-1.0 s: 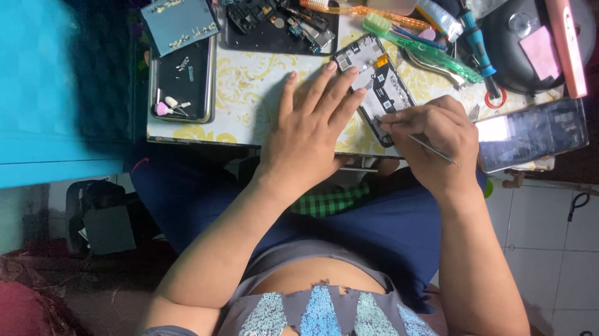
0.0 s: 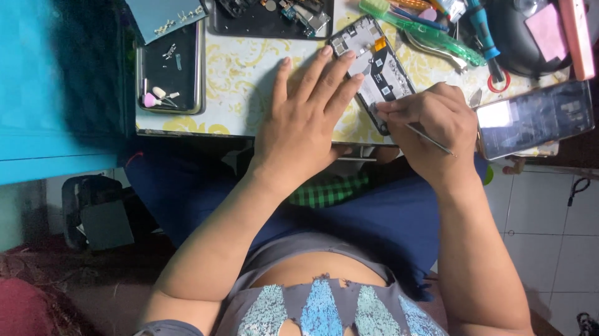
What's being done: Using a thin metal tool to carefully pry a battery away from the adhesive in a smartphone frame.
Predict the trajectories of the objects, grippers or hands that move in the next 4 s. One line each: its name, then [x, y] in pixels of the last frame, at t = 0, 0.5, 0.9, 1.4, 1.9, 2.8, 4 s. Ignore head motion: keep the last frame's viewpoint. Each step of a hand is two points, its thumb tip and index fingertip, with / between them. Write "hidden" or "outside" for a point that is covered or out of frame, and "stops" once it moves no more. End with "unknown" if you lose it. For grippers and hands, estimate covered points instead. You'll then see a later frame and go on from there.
thin metal pry tool: [422, 135] [426, 137] [426, 133] [422, 131] [428, 135] [430, 126] [429, 133]
left hand: [333, 135]/[363, 76] [327, 125]/[363, 76] [326, 125]/[363, 76] [325, 122]/[363, 77] [342, 142]/[363, 76] [341, 148]/[364, 76] [342, 149]/[364, 77]
right hand: [380, 112]/[395, 125] [383, 112]/[397, 127] [385, 113]/[398, 127] [385, 109]/[396, 122] [387, 109]/[400, 123] [388, 109]/[406, 118] [387, 112]/[403, 125]

